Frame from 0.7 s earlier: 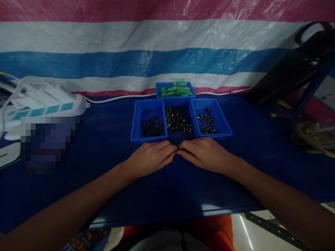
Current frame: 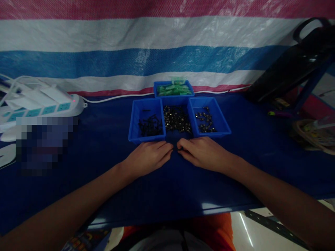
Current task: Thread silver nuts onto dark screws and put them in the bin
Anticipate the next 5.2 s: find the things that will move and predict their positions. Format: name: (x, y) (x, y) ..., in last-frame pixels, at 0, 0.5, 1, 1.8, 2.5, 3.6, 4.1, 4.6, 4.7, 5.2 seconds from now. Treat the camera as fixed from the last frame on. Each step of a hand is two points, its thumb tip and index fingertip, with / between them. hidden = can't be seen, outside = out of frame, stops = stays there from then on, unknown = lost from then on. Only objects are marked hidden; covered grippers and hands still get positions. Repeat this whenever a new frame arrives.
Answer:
right hand: (182, 153)/(182, 150) (180, 152)/(181, 147) (180, 151)/(181, 146) (180, 151)/(183, 152) (202, 195)/(199, 180) (178, 156)/(180, 158) (181, 151)/(182, 153) (181, 150)/(181, 151) (181, 150)/(180, 152) (181, 151)/(184, 152)

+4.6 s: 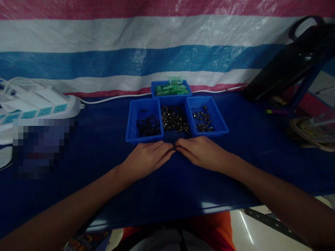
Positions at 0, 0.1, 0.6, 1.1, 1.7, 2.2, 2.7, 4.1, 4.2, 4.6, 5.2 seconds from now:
small dark screw: (175, 148) (176, 149) (173, 148) (174, 150) (176, 150) (173, 150) (174, 149) (173, 152) (174, 152) (174, 149) (162, 144)
left hand: (171, 155)/(171, 150) (172, 156)/(173, 149) (170, 152)/(170, 149) (170, 154)/(170, 150) (172, 155)/(173, 150) (170, 155)/(168, 154) (170, 155)/(169, 153) (171, 156)/(170, 155) (171, 156)/(169, 154) (170, 155)/(171, 151) (159, 145)/(161, 142)
right hand: (179, 150)/(179, 151) (179, 150)/(179, 152) (179, 151)/(182, 152) (180, 152)/(182, 152) (179, 153)/(181, 154) (178, 153)/(181, 153) (181, 152)/(182, 152) (179, 155)/(178, 156) (179, 154)/(178, 155) (180, 151)/(178, 152) (176, 153)/(170, 143)

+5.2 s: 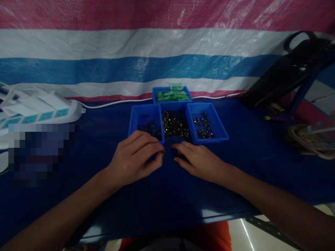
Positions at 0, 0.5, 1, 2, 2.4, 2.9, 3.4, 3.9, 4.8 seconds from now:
small dark screw: hidden hidden hidden hidden hidden hidden hidden (172, 149) (176, 155)
left hand: (161, 152)/(163, 150) (149, 135)/(151, 125) (166, 167)/(166, 165) (167, 160)/(169, 153) (167, 158)/(170, 147) (168, 157)/(171, 143) (168, 157)/(170, 146) (169, 156)/(169, 152) (173, 162)/(173, 156)
right hand: (177, 160)/(171, 149) (173, 160)/(169, 142) (176, 158)/(169, 145) (178, 160)/(173, 155) (179, 160)/(175, 159) (179, 161)/(172, 156) (179, 159)/(171, 148) (179, 155)/(175, 148) (179, 160)/(182, 161)

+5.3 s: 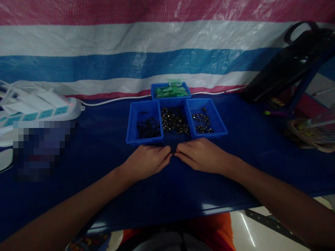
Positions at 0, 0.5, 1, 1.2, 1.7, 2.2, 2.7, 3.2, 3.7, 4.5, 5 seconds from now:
left hand: (170, 156)/(165, 156) (172, 157)/(167, 157) (170, 157)/(165, 158) (170, 156)/(168, 154) (169, 157)/(174, 153) (170, 157)/(171, 153) (170, 155)/(167, 154) (168, 150)/(166, 149) (168, 152)/(166, 151) stops
right hand: (178, 155)/(182, 157) (177, 155)/(182, 156) (178, 155)/(181, 156) (178, 153)/(181, 155) (176, 154)/(181, 155) (177, 154)/(181, 154) (180, 154)/(179, 151) (177, 152)/(179, 147) (178, 151)/(177, 144) (178, 151)/(179, 149) (179, 150)/(179, 146)

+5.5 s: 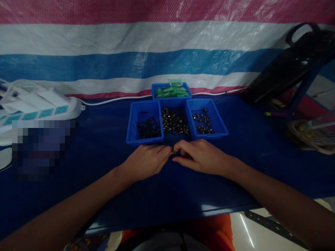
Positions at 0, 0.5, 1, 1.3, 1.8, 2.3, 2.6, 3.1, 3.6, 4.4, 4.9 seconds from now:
left hand: (168, 156)/(166, 157) (170, 155)/(168, 152) (173, 159)/(174, 153) (172, 161)/(175, 157) (170, 158)/(169, 156) (171, 157)/(168, 156) (171, 156)/(169, 155) (172, 161)/(174, 157) (170, 156)/(169, 157) (171, 163)/(178, 159) (170, 156)/(171, 154)
right hand: (176, 161)/(174, 153) (179, 155)/(180, 153) (179, 157)/(181, 157) (180, 157)/(181, 156) (180, 156)/(181, 153) (176, 157)/(179, 155) (178, 156)/(180, 154) (180, 158)/(181, 157) (178, 160)/(178, 156) (178, 157)/(176, 159) (177, 157)/(181, 157)

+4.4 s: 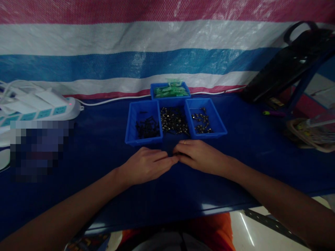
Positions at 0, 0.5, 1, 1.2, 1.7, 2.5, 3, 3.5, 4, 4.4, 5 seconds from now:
left hand: (170, 163)/(177, 159) (169, 156)/(170, 154) (171, 159)/(167, 160) (171, 158)/(167, 158) (173, 162)/(174, 159) (169, 156)/(170, 155) (147, 129)/(143, 132) (164, 154)/(167, 150) (168, 154)/(167, 149) (168, 154)/(167, 152) (168, 155)/(165, 155)
right hand: (177, 157)/(175, 158) (176, 157)/(180, 157) (175, 162)/(177, 159) (177, 157)/(178, 157) (180, 158)/(180, 160) (178, 157)/(176, 154) (174, 153)/(169, 140) (177, 152)/(172, 143) (176, 157)/(173, 157) (197, 193)/(197, 181) (175, 160)/(176, 158)

